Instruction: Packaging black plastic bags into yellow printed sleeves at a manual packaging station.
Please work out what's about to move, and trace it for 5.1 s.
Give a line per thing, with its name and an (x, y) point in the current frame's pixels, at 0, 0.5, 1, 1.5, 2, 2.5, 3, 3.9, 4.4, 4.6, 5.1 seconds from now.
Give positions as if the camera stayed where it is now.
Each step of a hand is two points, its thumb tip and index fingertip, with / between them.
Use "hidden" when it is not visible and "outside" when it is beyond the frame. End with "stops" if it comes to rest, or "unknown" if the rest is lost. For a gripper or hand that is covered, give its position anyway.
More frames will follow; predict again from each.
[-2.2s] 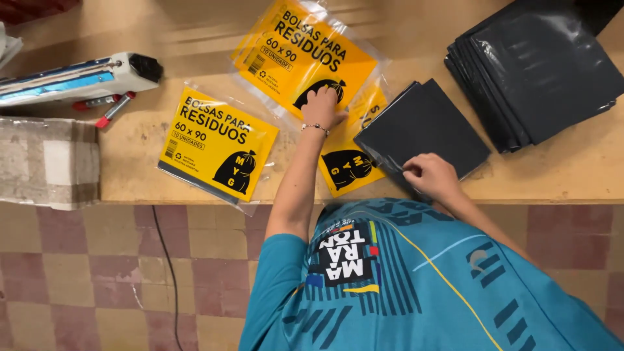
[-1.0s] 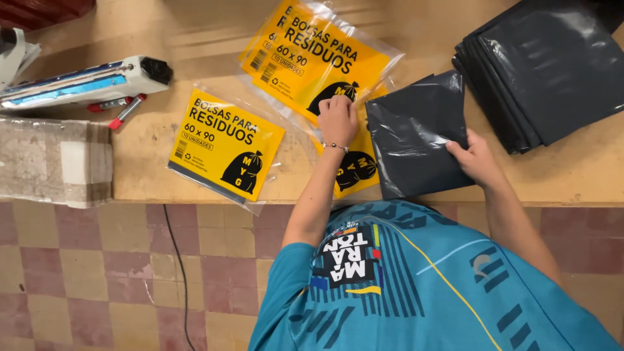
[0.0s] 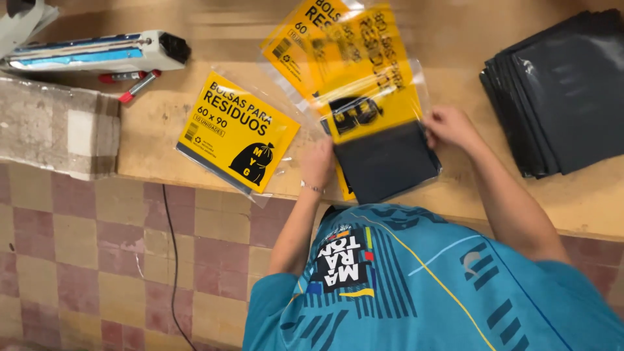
folded black plastic bags: (382, 154) (342, 129) hidden hidden hidden hidden hidden hidden hidden hidden hidden
folded black plastic bags: hidden hidden (592, 94) (589, 95) (441, 142) (425, 153) (439, 143) (389, 143) (387, 165) (397, 191) (318, 113)
yellow printed sleeve: (366, 76) (389, 131) (239, 125) (232, 140) stops
yellow printed sleeve: (297, 44) (297, 44) (297, 44) (297, 44) (332, 62) (330, 56) (341, 62) (336, 58) (368, 98) (380, 133) (313, 107)
left hand: (330, 150)/(330, 140) (371, 182)/(369, 160) (224, 153)/(225, 148) (344, 138)/(339, 133) (367, 108)/(359, 108) (355, 99)/(356, 98) (364, 113)/(361, 115) (353, 118)/(356, 115) (341, 166)/(343, 161) (354, 192)/(353, 195) (261, 132)/(259, 118)
right hand: (420, 127)/(426, 131) (416, 175)/(415, 184) (541, 125)/(552, 115) (556, 129)/(552, 115) (422, 181)/(416, 171) (446, 164)/(469, 155) (477, 152)/(473, 145) (411, 75)/(419, 73) (433, 145)/(444, 148) (440, 180)/(444, 190) (481, 122)/(484, 111)

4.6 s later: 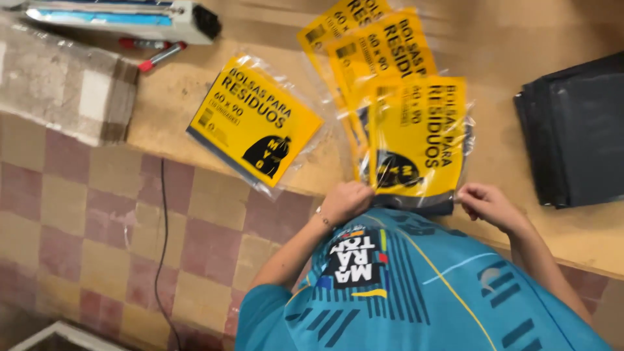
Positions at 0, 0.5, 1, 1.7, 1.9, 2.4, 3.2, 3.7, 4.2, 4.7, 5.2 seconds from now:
folded black plastic bags: (414, 200) (367, 108) hidden hidden hidden hidden hidden hidden hidden hidden hidden
folded black plastic bags: hidden hidden (620, 133) (461, 166) (457, 165) (483, 169) (469, 170) (468, 166) (454, 162) (411, 168) (406, 198)
yellow printed sleeve: (417, 138) (390, 122) (277, 124) (270, 131) stops
yellow printed sleeve: (378, 54) (378, 54) (378, 54) (394, 75) (394, 74) (395, 76) (390, 70) (391, 72) (393, 73) (400, 67) (411, 134)
left hand: (369, 194)/(368, 197) (302, 119)/(301, 104) (305, 152)/(300, 148) (393, 129)/(387, 124) (393, 130)/(387, 125) (391, 125)/(388, 131) (397, 117)/(399, 119) (399, 125)/(396, 124) (409, 119)/(405, 119) (399, 130)/(398, 128) (363, 195)/(365, 191)
right hand: (458, 195)/(460, 206) (517, 143)/(523, 133) (579, 155)/(577, 157) (482, 179)/(521, 157) (473, 179)/(502, 176) (518, 184)/(517, 172) (494, 185)/(501, 179) (495, 178)/(501, 171) (477, 172)/(483, 167) (452, 120)/(461, 118) (450, 193)/(459, 200)

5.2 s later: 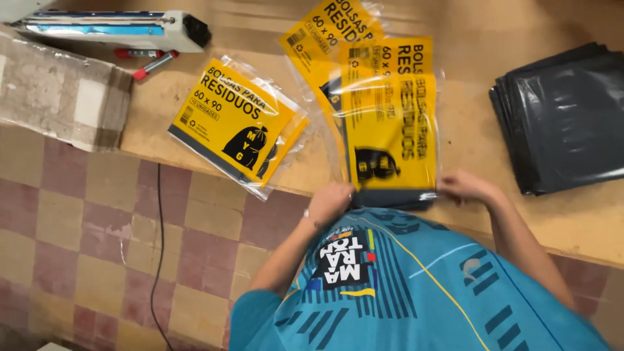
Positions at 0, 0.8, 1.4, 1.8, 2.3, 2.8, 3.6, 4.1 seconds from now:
folded black plastic bags: hidden (580, 121) (491, 150) (442, 170) (445, 178) (447, 186) (432, 162) (383, 161)
yellow printed sleeve: (392, 132) (232, 94) (235, 121) stops
yellow printed sleeve: (390, 59) (390, 59) (388, 86) (369, 75) (365, 72) (363, 70) (364, 67) (372, 63)
left hand: (350, 195)/(352, 190) (210, 129)/(212, 125) (379, 168)/(391, 135) (374, 148)/(374, 119) (374, 130)/(372, 127) (381, 121)/(378, 119) (381, 111)/(378, 112) (378, 119)/(376, 118)
right hand: (435, 188)/(444, 195) (526, 150)/(543, 136) (453, 184)/(455, 182) (465, 179)/(503, 159) (466, 185)/(490, 178) (458, 197)/(467, 194) (448, 173)/(456, 173) (411, 131)/(421, 128)

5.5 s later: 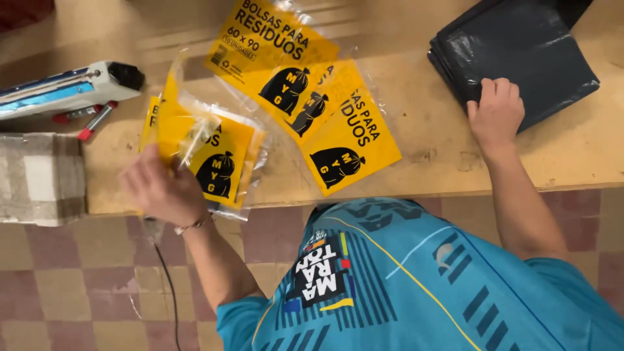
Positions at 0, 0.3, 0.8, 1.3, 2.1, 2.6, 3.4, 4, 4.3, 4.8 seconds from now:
folded black plastic bags: (522, 60) (514, 58) (414, 128) (403, 135) (387, 129) (357, 145) (299, 137) hidden hidden hidden
yellow printed sleeve: (183, 122) (176, 152) (172, 153) (172, 153) (172, 153) (172, 153) (172, 153) hidden hidden hidden
yellow printed sleeve: (273, 54) (273, 54) (270, 56) (294, 66) (297, 58) (299, 60) (345, 128) (166, 126) (188, 148) (185, 146)
left hand: (151, 167)/(159, 148) (241, 159)/(232, 154) (312, 98)/(303, 96) (329, 115)/(328, 119) (354, 103)/(333, 89) (320, 119)/(319, 114) (342, 179)/(335, 158) (171, 153)/(175, 157) (250, 157)/(240, 156) (324, 119)/(319, 119)
right hand: (476, 103)/(486, 86) (485, 92)/(484, 91) (398, 152)/(403, 150) (426, 134)/(444, 129) (404, 132)/(408, 131) (376, 77)/(384, 75) (386, 167)/(384, 170) (477, 109)/(489, 94) (490, 96)/(486, 95) (490, 96)/(494, 98)

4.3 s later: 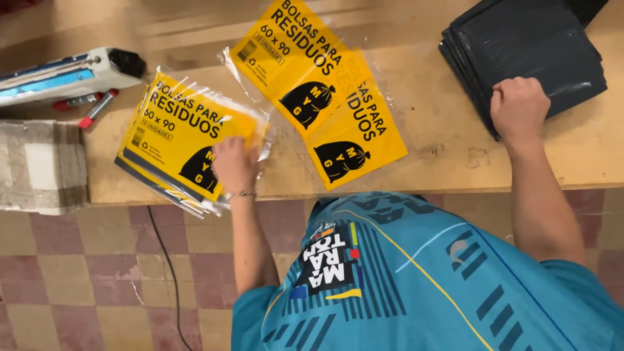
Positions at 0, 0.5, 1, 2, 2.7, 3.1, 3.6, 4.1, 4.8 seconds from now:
folded black plastic bags: (528, 57) (531, 48) (409, 128) (411, 113) (403, 117) (394, 110) (355, 136) (354, 144) (370, 181)
yellow printed sleeve: (291, 64) (290, 53) (293, 52) (295, 53) (293, 49) (295, 49) (309, 44) (330, 50) (362, 117)
left hand: (253, 147)/(243, 146) (329, 110)/(324, 110) (320, 91)/(320, 93) (336, 86)/(335, 89) (336, 84)/(333, 85) (341, 83)/(336, 83) (347, 100)/(345, 94) (303, 132)/(296, 128) (327, 186)/(320, 195)
right hand: (501, 90)/(497, 89) (501, 90)/(505, 92) (398, 152)/(406, 145) (444, 116)/(443, 104) (433, 121)/(436, 123) (419, 113)/(422, 115) (383, 76)/(393, 74) (388, 101)/(393, 105) (413, 163)/(424, 175)

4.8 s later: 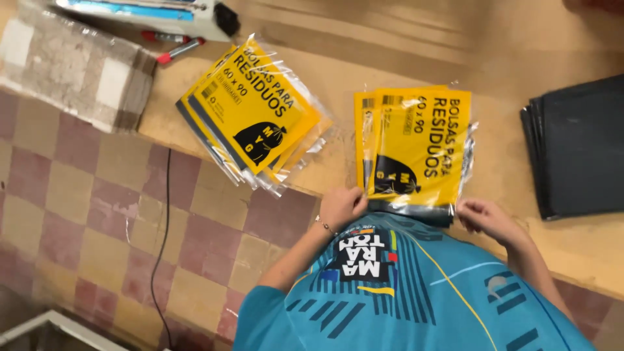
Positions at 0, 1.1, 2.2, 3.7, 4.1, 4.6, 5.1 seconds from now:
folded black plastic bags: hidden (608, 151) (475, 186) (491, 198) (465, 188) (442, 180) (439, 212)
yellow printed sleeve: (419, 146) (253, 96) stops
yellow printed sleeve: (366, 132) (366, 132) (392, 108) (400, 102) (399, 102) (396, 99) (428, 144)
left hand: (365, 198)/(355, 204) (369, 169)/(366, 170) (404, 158)/(399, 160) (440, 138)/(430, 134) (429, 141)/(429, 140) (393, 165)/(390, 153) (390, 217)/(390, 210)
right hand: (457, 208)/(463, 223) (573, 171)/(573, 169) (500, 200)/(521, 192) (524, 215)/(523, 198) (488, 199)/(490, 195) (474, 115)/(473, 112) (487, 192)/(503, 206)

